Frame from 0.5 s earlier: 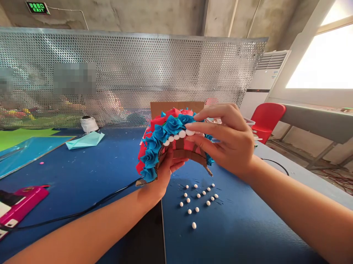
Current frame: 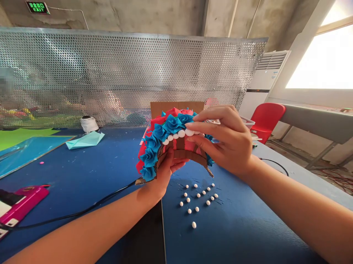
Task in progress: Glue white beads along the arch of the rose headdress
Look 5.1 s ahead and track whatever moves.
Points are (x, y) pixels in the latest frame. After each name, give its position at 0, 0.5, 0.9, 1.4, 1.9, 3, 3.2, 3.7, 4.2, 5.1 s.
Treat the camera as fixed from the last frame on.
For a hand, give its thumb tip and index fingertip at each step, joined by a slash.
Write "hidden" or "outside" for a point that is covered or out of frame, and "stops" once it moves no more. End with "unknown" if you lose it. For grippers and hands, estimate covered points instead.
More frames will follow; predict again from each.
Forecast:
left hand: (175, 147)/(176, 143) (175, 147)/(176, 143) (171, 145)/(172, 143) (171, 145)/(174, 143) (172, 145)/(173, 142) (170, 147)/(169, 141) (170, 147)/(171, 143) (170, 145)/(168, 142) stops
right hand: (193, 135)/(187, 132) (191, 137)/(186, 131) (217, 128)/(206, 118) (208, 136)/(205, 133) (192, 149)/(200, 134) (222, 122)/(227, 129) (215, 121)/(224, 129) (210, 136)/(209, 129) (209, 159)/(201, 153) (219, 124)/(217, 118)

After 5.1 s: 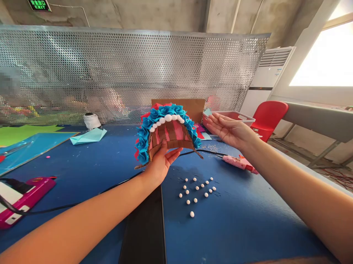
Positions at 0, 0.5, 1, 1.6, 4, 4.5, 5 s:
pink hot glue gun: (240, 163) (240, 163) (240, 163) (240, 163) (267, 110) (248, 139) (234, 160)
left hand: (167, 140)/(168, 136) (177, 144)/(186, 142) (176, 148)/(187, 144) (172, 146)/(178, 141) (172, 140)/(171, 138) stops

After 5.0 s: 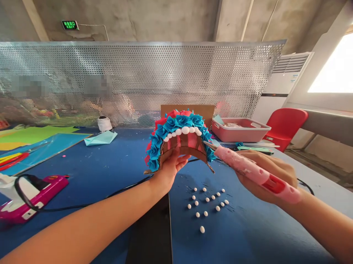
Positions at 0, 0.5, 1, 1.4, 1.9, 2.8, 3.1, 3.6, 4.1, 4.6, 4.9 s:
pink hot glue gun: (254, 172) (243, 161) (244, 160) (244, 160) (244, 161) (244, 161) (243, 161) (242, 161) (240, 161) (236, 163) (238, 166)
left hand: (181, 147)/(181, 146) (182, 148)/(181, 144) (182, 147)/(182, 145) (182, 148)/(182, 145) (183, 148)/(182, 145) (182, 147)/(180, 143) (180, 147)/(179, 141) (179, 146)/(177, 141) (177, 145)/(174, 139) stops
right hand: (234, 171)/(230, 161) (241, 162)/(242, 163) (243, 161)/(249, 167) (243, 162)/(248, 165) (244, 164)/(251, 169) (244, 164)/(251, 170) (245, 165)/(253, 170) (245, 164)/(256, 171) (243, 166)/(256, 172) (239, 166)/(240, 165) (242, 168)/(244, 168)

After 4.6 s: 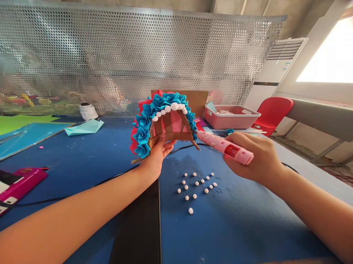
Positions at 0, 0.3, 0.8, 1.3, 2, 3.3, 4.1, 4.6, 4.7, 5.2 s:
rose headdress: (165, 122) (165, 124) (158, 121) (160, 121) (162, 121) (165, 123) (161, 122) (157, 121) stops
pink hot glue gun: (225, 147) (226, 150) (237, 158) (232, 155) stops
small white bead: (194, 174) (194, 174) (194, 174) (194, 174) (199, 117) (189, 116) hidden hidden hidden hidden
right hand: (228, 151)/(228, 150) (230, 152)/(232, 152) (253, 154)/(243, 158) (196, 169)/(194, 171) (203, 123)/(200, 120) (194, 116)/(194, 120) (208, 111)/(214, 128) (204, 140)/(214, 148) (201, 154)/(204, 154) (196, 187)/(195, 186)

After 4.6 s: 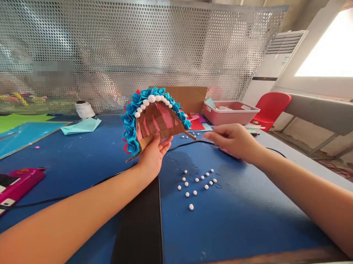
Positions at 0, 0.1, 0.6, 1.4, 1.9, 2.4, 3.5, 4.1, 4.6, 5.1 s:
rose headdress: (155, 118) (155, 118) (157, 118) (166, 120) (165, 121) (166, 121) (165, 120) (166, 120) (158, 118) (159, 118)
small white bead: (197, 180) (197, 180) (196, 180) (194, 119) (192, 120) (195, 120) (191, 118) (192, 118) hidden hidden
left hand: (160, 131)/(159, 126) (160, 132)/(160, 127) (162, 131)/(159, 125) (167, 130)/(167, 126) (168, 130)/(168, 128) (168, 131)/(168, 128) (171, 130)/(172, 127) (173, 130)/(172, 127) (163, 131)/(163, 127) (166, 131)/(165, 126)
right hand: (204, 137)/(214, 145) (201, 151)/(204, 151) (196, 184)/(195, 183) (196, 121)/(194, 124) (193, 122)/(195, 121) (197, 121)/(199, 122) (200, 123)/(192, 125) (200, 122)/(193, 125) (212, 148)/(213, 148) (211, 172)/(211, 173)

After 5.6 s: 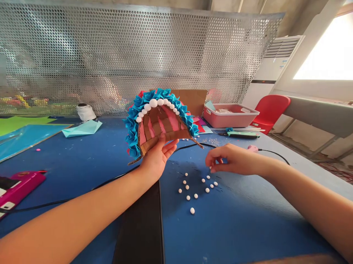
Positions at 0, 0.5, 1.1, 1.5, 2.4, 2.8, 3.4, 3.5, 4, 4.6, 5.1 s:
rose headdress: (160, 121) (160, 120) (160, 121) (165, 123) (173, 124) (174, 124) (174, 124) (173, 124) (174, 125) (157, 123) (168, 123)
small white bead: (208, 177) (208, 177) (207, 174) (202, 163) (201, 131) (203, 130) (204, 129) (202, 129) (205, 131) hidden hidden
small white bead: (211, 168) (210, 171) (210, 171) (210, 171) (210, 171) (210, 171) (210, 171) (210, 171) (210, 171) (210, 171) (215, 135)
left hand: (167, 134)/(165, 129) (167, 134)/(165, 128) (168, 134)/(167, 129) (170, 136)/(169, 132) (176, 135)/(176, 130) (176, 136)/(175, 130) (177, 135)/(177, 130) (177, 135)/(177, 131) (178, 135)/(177, 132) (165, 136)/(165, 132) (171, 136)/(171, 131)
right hand: (210, 170)/(210, 170) (211, 176)/(207, 175) (207, 175)/(205, 174) (207, 165)/(203, 165) (208, 134)/(204, 133) (207, 132)/(205, 133) (205, 133)/(206, 133) (206, 134)/(208, 129) (209, 134)/(213, 127) (211, 173)/(211, 170) (215, 139)/(214, 138)

